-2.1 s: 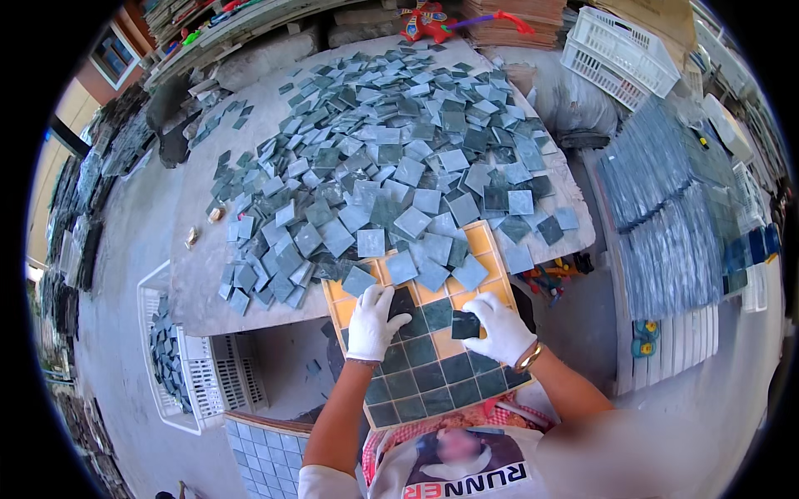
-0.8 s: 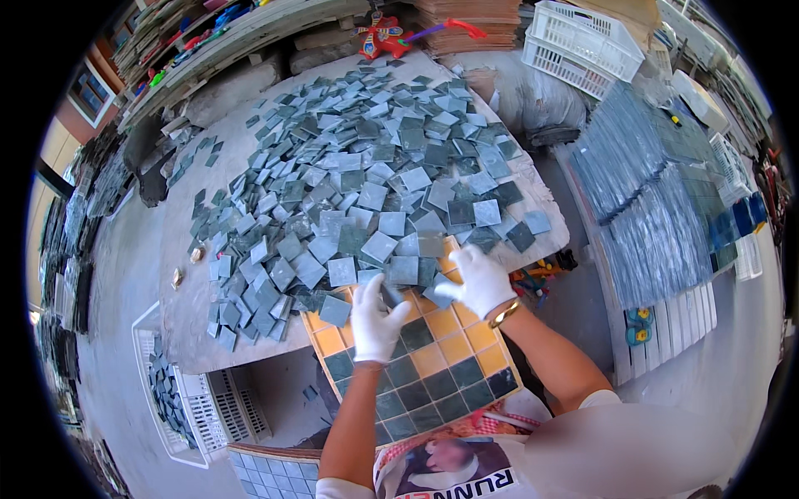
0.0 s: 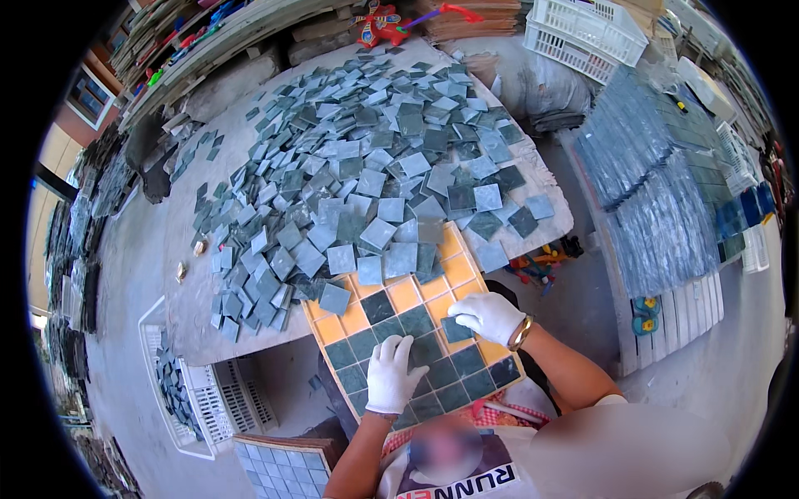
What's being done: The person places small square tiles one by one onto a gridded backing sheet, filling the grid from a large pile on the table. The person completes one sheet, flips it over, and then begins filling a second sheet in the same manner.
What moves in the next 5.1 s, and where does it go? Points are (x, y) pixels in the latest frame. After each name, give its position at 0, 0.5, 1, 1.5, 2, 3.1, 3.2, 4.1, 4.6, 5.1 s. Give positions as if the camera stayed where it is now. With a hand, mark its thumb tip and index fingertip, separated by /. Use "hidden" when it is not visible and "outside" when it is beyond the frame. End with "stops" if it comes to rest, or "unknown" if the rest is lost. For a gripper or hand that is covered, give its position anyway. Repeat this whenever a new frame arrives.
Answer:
dark green square tile: (427, 262) (427, 262) (427, 268) (490, 350) (482, 324) stops
grey-green square tile: (401, 258) (401, 258) (402, 262) (431, 333) (476, 319) (445, 261) (445, 261) (466, 284) (476, 286) (479, 289)
blue-grey square tile: hidden hidden hidden hidden hidden (407, 235) (407, 235) (417, 305) (445, 315) (439, 299)
left hand: (424, 369)/(411, 339) (428, 362)/(424, 340) (405, 280)/(402, 246) (438, 346)/(423, 314) (477, 333)/(472, 315) (417, 270)/(413, 248) (402, 247)/(382, 221) (419, 323)/(401, 289) (440, 325)/(437, 304) (429, 297)/(430, 286)
right hand: (456, 320)/(453, 314) (463, 341)/(459, 332) (433, 282)/(434, 252) (499, 364)/(492, 342) (499, 329)/(494, 306) (434, 214)/(439, 200) (422, 215)/(444, 203) (466, 272)/(463, 263) (477, 270)/(473, 266) (483, 273)/(478, 269)

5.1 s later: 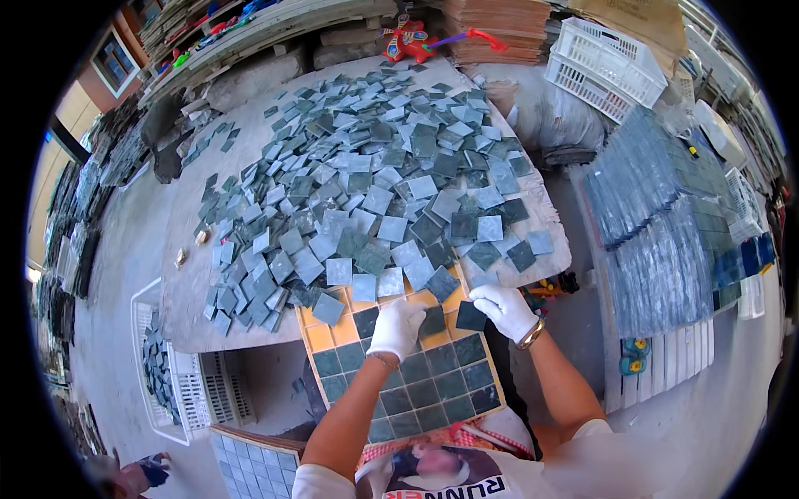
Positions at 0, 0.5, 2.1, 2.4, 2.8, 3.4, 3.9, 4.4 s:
dark green square tile: hidden hidden (340, 224) (402, 289) (426, 307) stops
dark green square tile: hidden hidden hidden hidden hidden (466, 271) (443, 271) (441, 269)
left hand: (420, 318)/(423, 308) (424, 329)/(425, 317) (358, 253)/(334, 232) (404, 307)/(390, 275) (427, 326)/(422, 302) (431, 309)/(425, 282) (393, 275)/(400, 261) (409, 301)/(420, 293)
right hand: (476, 302)/(472, 297) (478, 301)/(475, 296) (469, 337)/(463, 316) (453, 308)/(451, 283) (456, 235)/(467, 195) (469, 287)/(463, 253) (450, 282)/(444, 258) (440, 295)/(437, 269)

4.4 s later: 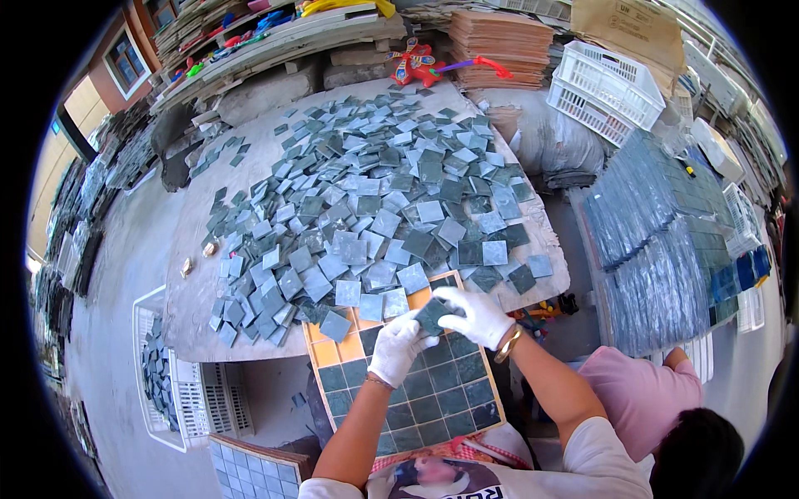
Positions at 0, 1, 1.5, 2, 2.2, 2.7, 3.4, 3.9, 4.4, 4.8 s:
blue-grey square tile: (395, 303) (395, 303) (395, 303) (395, 302) (391, 301) (391, 361) (361, 364) (356, 348) stops
dark green square tile: hidden hidden hidden hidden (424, 283) (420, 298) (402, 319) (403, 333) stops
left hand: (413, 320)/(423, 313) (423, 351)/(423, 328) (410, 337)/(405, 309) (397, 319)/(389, 292) (396, 314)/(382, 289) (397, 376)/(380, 351) (366, 378)/(348, 355) (359, 362)/(348, 339) (345, 343)/(346, 336) (339, 345)/(342, 339)
right hand: (442, 315)/(440, 290) (445, 310)/(444, 292) (446, 318)/(468, 292) (424, 271)/(421, 261) (430, 270)/(425, 264) (426, 299)/(419, 289) (404, 304)/(401, 301) (411, 327)/(404, 308) (401, 283)/(397, 277) (406, 311)/(400, 299)

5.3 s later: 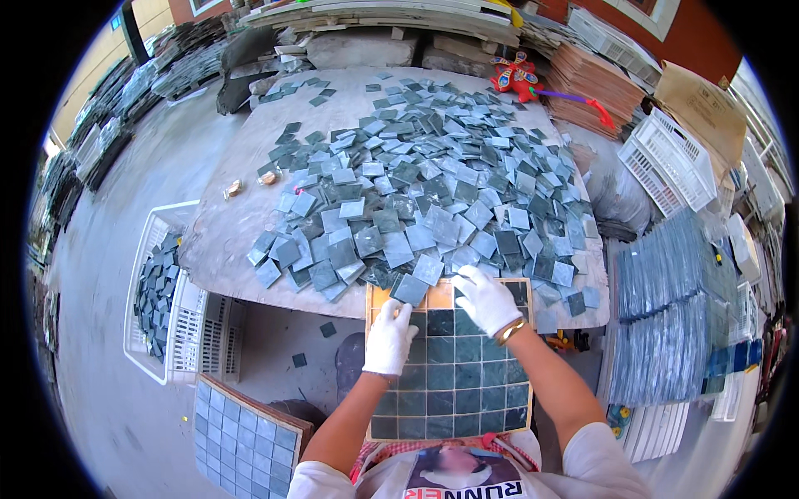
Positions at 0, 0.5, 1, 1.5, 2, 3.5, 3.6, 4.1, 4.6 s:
blue-grey square tile: (409, 291) (406, 290) (438, 302) (444, 294) (446, 294) hidden hidden hidden hidden
near-black square tile: hidden hidden hidden (408, 297) (390, 320) (374, 313) (384, 304) (390, 299) (384, 298)
left hand: (419, 332)/(411, 311) (432, 360)/(419, 331) (402, 304)/(408, 280) (401, 316)/(400, 287) (390, 335)/(386, 309) (376, 329)/(369, 296) (384, 323)/(380, 288) (384, 312)/(379, 287) (380, 310)/(370, 286)
right hand: (459, 301)/(456, 283) (425, 286)/(429, 275) (444, 307)/(444, 287) (436, 295)/(448, 265) (444, 258)/(444, 250) (399, 287)/(401, 276) (402, 272)/(404, 263) (427, 282)/(431, 274) (398, 304)/(405, 281)

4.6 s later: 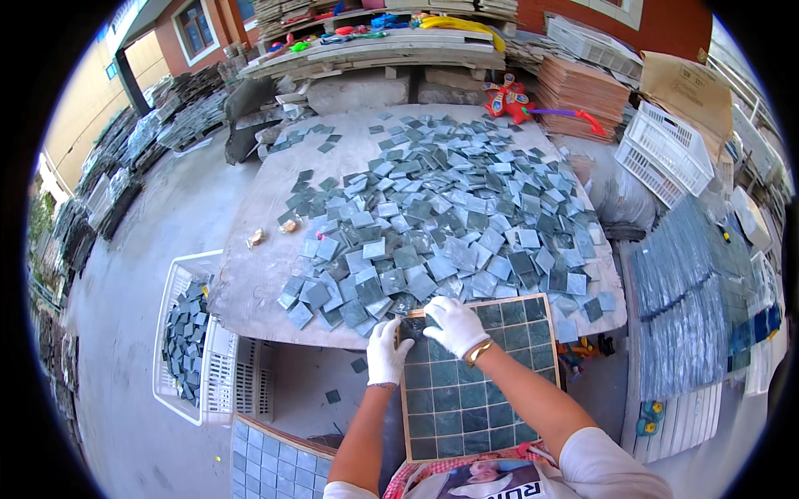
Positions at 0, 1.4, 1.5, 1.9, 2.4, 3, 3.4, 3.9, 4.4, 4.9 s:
left hand: (408, 341)/(396, 320) (406, 347)/(399, 327) (419, 355)/(408, 330) (422, 365)/(414, 337) (418, 360)/(407, 331) (416, 364)/(405, 335) (416, 362)/(401, 336) (414, 332)/(387, 326) (421, 344)/(414, 317) (400, 387)/(404, 369)
right hand: (425, 334)/(429, 312) (421, 339)/(420, 326) (419, 336)/(420, 324) (462, 332)/(464, 310) (417, 354)/(431, 317) (547, 331)/(549, 322) (542, 371)/(549, 358) (542, 376)/(554, 360) (542, 381)/(556, 361) (426, 458)/(415, 420)

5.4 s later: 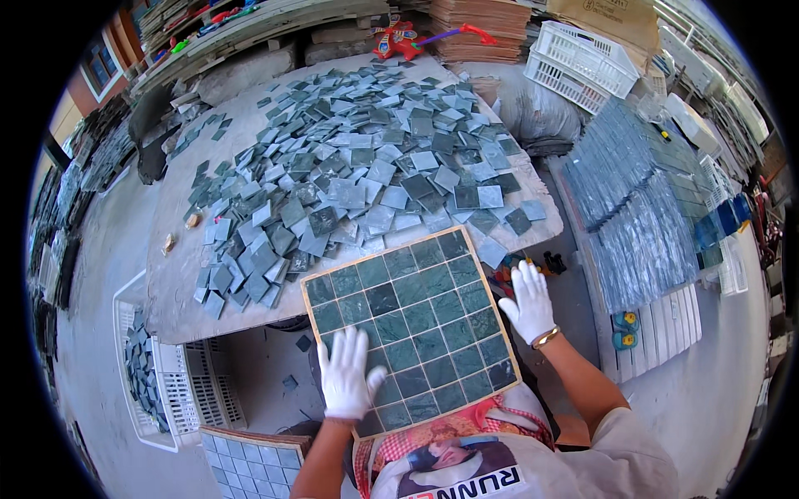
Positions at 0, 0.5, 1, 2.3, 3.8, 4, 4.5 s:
left hand: (384, 370)/(361, 333) (390, 353)/(368, 321) (390, 415)/(363, 387) (293, 378)/(307, 363) outside outside outside/(240, 496)
right hand: (496, 304)/(511, 271) (390, 330)/(388, 284) (415, 316)/(409, 287) (325, 360)/(308, 323) (491, 251)/(494, 230) (477, 244)/(477, 224) (277, 440)/(244, 425)

